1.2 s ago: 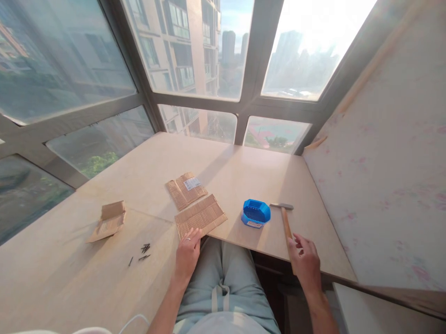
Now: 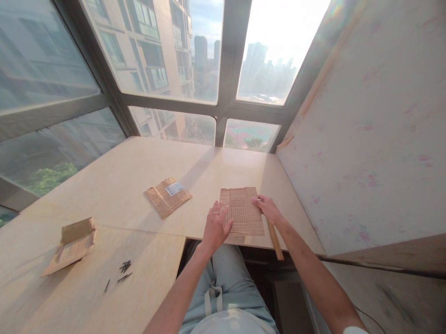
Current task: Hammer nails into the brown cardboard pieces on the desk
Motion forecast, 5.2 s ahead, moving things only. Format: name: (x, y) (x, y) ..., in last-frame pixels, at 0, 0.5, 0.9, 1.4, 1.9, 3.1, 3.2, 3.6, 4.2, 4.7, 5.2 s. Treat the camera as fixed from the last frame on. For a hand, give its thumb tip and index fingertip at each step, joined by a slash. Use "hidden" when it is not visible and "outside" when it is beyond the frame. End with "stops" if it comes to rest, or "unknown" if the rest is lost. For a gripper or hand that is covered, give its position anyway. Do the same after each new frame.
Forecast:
plain corrugated cardboard sheet: (241, 211) (241, 211) (241, 212) (243, 216) (243, 216) (245, 219) stops
left hand: (232, 219)/(229, 207) (238, 216)/(233, 202) (238, 216)/(234, 203) (240, 216)/(237, 207) (240, 216)/(237, 205) (153, 245)/(143, 242) (145, 254)/(132, 256) (139, 260)/(129, 265) (143, 258)/(131, 258) (151, 249)/(148, 243) (165, 236)/(167, 224)
right hand: (252, 199)/(250, 200) (246, 205)/(244, 195) (242, 211)/(241, 200) (243, 212)/(240, 201) (243, 211)/(242, 200) (275, 216)/(277, 214) (275, 218)/(276, 216) (274, 222)/(275, 219) (275, 225)/(275, 222) stops

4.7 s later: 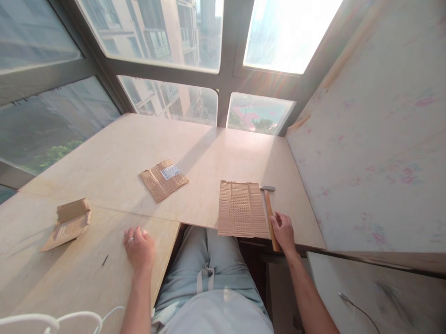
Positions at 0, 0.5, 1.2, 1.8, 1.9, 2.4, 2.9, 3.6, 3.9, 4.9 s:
dark nail: (105, 261) (105, 261) (105, 261) (105, 261) (108, 258) (113, 256) (151, 231) hidden hidden hidden
left hand: (145, 232)/(142, 226) (159, 220)/(161, 208) (148, 224)/(143, 219) (117, 259)/(105, 261) (117, 260)/(108, 258) (107, 260)/(110, 260) (153, 235)/(154, 236) (146, 225)/(141, 220) (154, 220)/(157, 212) (156, 216)/(159, 211)
right hand: (273, 216)/(274, 212) (273, 216)/(274, 213) (274, 216)/(274, 214) (275, 216)/(274, 214) (275, 217)/(274, 215) (275, 217)/(274, 215) (275, 217)/(274, 215) (274, 218)/(274, 216) (276, 218)/(276, 214) (266, 226)/(266, 221)

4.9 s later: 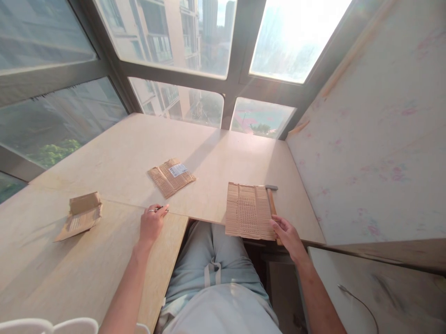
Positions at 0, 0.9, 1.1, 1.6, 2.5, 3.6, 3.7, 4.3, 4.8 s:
right hand: (271, 220)/(271, 216) (241, 207)/(239, 197) (241, 207)/(239, 197) (249, 203)/(247, 191) (260, 193)/(263, 186) (259, 189)/(260, 184) (260, 188)/(262, 182) (260, 187)/(265, 181) (260, 187)/(264, 179)

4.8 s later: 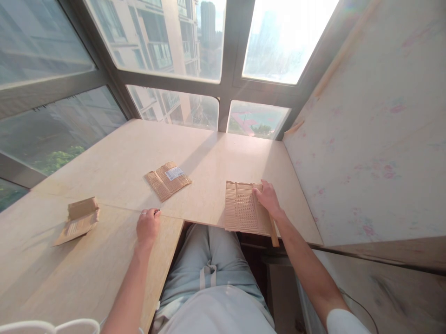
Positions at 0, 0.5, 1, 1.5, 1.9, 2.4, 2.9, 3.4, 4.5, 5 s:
plain corrugated cardboard sheet: (247, 206) (250, 201) (253, 192) (247, 202) stops
wooden-handled hammer: (273, 226) (273, 226) (273, 226) (273, 226) (273, 226) (273, 226) (273, 226) (273, 226) (271, 210) (299, 205)
dark nail: hidden hidden hidden hidden hidden hidden hidden hidden (149, 210) (192, 185)
left hand: (159, 211)/(158, 212) (161, 211)/(157, 208) (233, 216)/(226, 200) (235, 208)/(227, 193) (223, 200)/(230, 206) (235, 209)/(233, 210) (185, 206)/(183, 206) (156, 217)/(153, 213) (154, 206)/(152, 208) (193, 186)/(190, 187)
right hand: (255, 188)/(259, 180) (260, 185)/(261, 182) (264, 181)/(266, 179) (259, 185)/(263, 180) (257, 186)/(259, 179) (241, 195)/(239, 187) (247, 190)/(246, 182) (278, 206)/(280, 203) (268, 209)/(268, 207) (283, 211)/(284, 204)

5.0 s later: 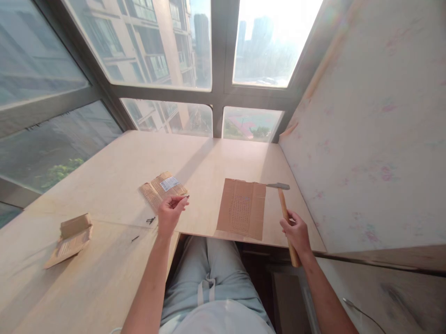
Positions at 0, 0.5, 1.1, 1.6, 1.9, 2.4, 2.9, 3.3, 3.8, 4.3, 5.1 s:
wooden-handled hammer: (288, 222) (282, 222) (278, 224) (255, 200) (255, 198) (271, 200) (282, 213) (288, 222) (285, 219) (280, 217) (281, 220)
dark nail: (185, 197) (167, 232) (165, 223) (209, 195) (218, 188) (224, 188) (237, 185) (250, 190) (251, 193) stops
left hand: (186, 198)/(183, 199) (169, 236)/(170, 236) (165, 226)/(166, 226) (209, 197)/(207, 199) (220, 190)/(215, 190) (229, 186)/(228, 182) (240, 185)/(237, 184) (250, 192)/(251, 191) (252, 195)/(253, 192) stops
right hand: (281, 219)/(282, 211) (275, 219)/(278, 213) (265, 216)/(270, 214) (244, 196)/(249, 196) (243, 196)/(246, 196) (259, 197)/(262, 197) (269, 208)/(273, 207) (275, 214)/(280, 215) (276, 209)/(273, 212) (270, 209)/(268, 210) (269, 211)/(273, 220)

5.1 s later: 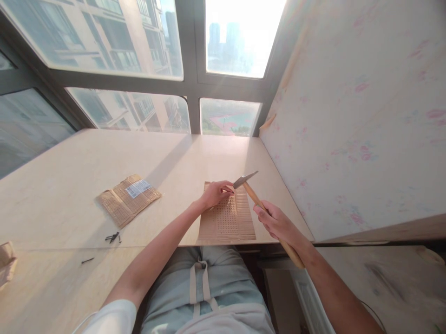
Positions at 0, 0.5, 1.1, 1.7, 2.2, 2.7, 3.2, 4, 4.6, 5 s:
wooden-handled hammer: (268, 215) (267, 216) (265, 216) (265, 216) (265, 216) (270, 216) (267, 229) (263, 231) (274, 239) (278, 242)
dark nail: (87, 261) (87, 261) (87, 261) (87, 261) (87, 261) (87, 261) (84, 260) (80, 258) (190, 193) (226, 190)
left hand: (234, 194)/(235, 188) (233, 194)/(233, 183) (233, 195)/(233, 184) (232, 196)/(234, 186) (233, 195)/(234, 185) (211, 186)/(210, 174) (103, 242)/(102, 234) (92, 251)/(93, 252) (193, 192)/(195, 189) (227, 192)/(231, 188)
right hand: (254, 207)/(260, 216) (253, 209)/(259, 216) (253, 209)/(258, 216) (252, 210)/(258, 217) (252, 210)/(257, 216) (257, 209)/(264, 217) (252, 221)/(259, 228) (251, 226)/(259, 235) (262, 228)/(266, 235) (264, 229)/(267, 234)

